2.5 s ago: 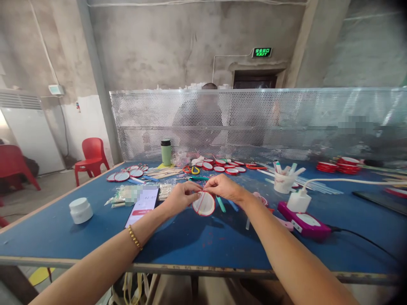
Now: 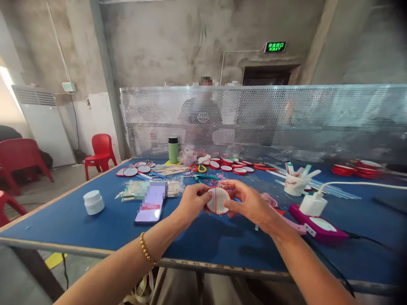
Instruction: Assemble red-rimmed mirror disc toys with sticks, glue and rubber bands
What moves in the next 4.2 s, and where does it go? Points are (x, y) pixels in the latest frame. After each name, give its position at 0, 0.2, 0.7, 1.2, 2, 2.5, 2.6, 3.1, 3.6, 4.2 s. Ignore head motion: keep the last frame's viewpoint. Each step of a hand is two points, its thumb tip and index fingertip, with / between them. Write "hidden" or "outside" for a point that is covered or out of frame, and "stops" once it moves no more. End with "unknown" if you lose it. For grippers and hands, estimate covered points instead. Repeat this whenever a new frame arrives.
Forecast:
red-rimmed white disc: (218, 201) (219, 201) (219, 202) (217, 203) (218, 203) (217, 199) (217, 197) (213, 191) stops
left hand: (214, 195)/(216, 197) (215, 196)/(218, 198) (217, 196)/(219, 198) (216, 195)/(217, 199) (217, 196)/(218, 198) (214, 193)/(215, 196) (213, 192)/(215, 194) (208, 186)/(209, 190) stops
right hand: (221, 202)/(219, 184) (217, 206)/(217, 188) (216, 205)/(215, 192) (216, 203)/(215, 191) (217, 202)/(216, 192) (216, 197)/(212, 192) (217, 195)/(213, 191) (222, 199)/(221, 193) (219, 204)/(223, 197) (221, 209)/(220, 197)

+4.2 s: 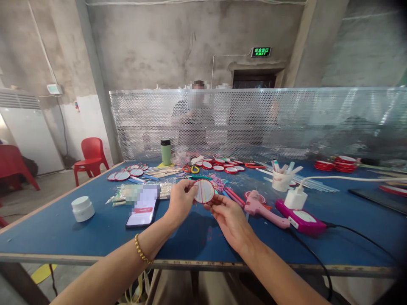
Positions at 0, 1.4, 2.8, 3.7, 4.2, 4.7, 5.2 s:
red-rimmed white disc: (203, 191) (209, 200) (209, 201) (209, 201) (212, 205) (211, 206) (196, 195)
left hand: (197, 187)/(200, 189) (204, 193)/(206, 195) (202, 195)/(204, 197) (203, 196)/(207, 198) (205, 198)/(205, 206) (204, 205)/(202, 209) (189, 197)/(190, 201)
right hand: (211, 207)/(210, 196) (221, 184)/(219, 187) (216, 189)/(212, 196) (213, 188)/(215, 198) (216, 190)/(219, 202) (221, 189)/(218, 193) (228, 188)/(223, 189)

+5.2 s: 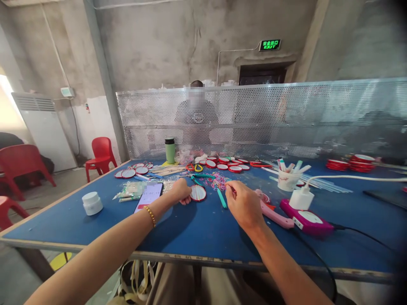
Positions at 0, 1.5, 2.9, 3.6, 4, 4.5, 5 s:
short wooden stick: hidden hidden hidden (221, 177) (219, 190) (216, 189) (213, 189)
pink-red pen-shaped tool: hidden hidden (237, 195) (237, 195) (237, 195) (231, 179) (230, 166)
left hand: (191, 194)/(191, 199) (171, 231)/(172, 243) (164, 169)/(164, 169) (217, 187)/(224, 183) (226, 191)/(224, 195) (219, 194)/(222, 196) (214, 193)/(221, 187)
right hand: (229, 186)/(224, 187) (219, 188)/(220, 188) (221, 195)/(216, 194) (237, 182)/(238, 183) (232, 188)/(232, 188) (230, 182)/(233, 180) (229, 168)/(227, 162)

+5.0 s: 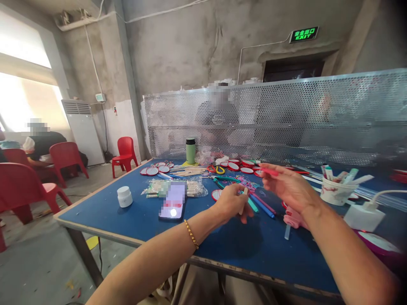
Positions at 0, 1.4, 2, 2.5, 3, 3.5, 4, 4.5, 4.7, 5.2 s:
short wooden stick: (245, 195) (243, 205) stops
pink-red pen-shaped tool: (270, 172) (280, 192) (274, 194) stops
right hand: (265, 173)/(261, 166) (261, 184)/(260, 190) (257, 188)/(255, 193) stops

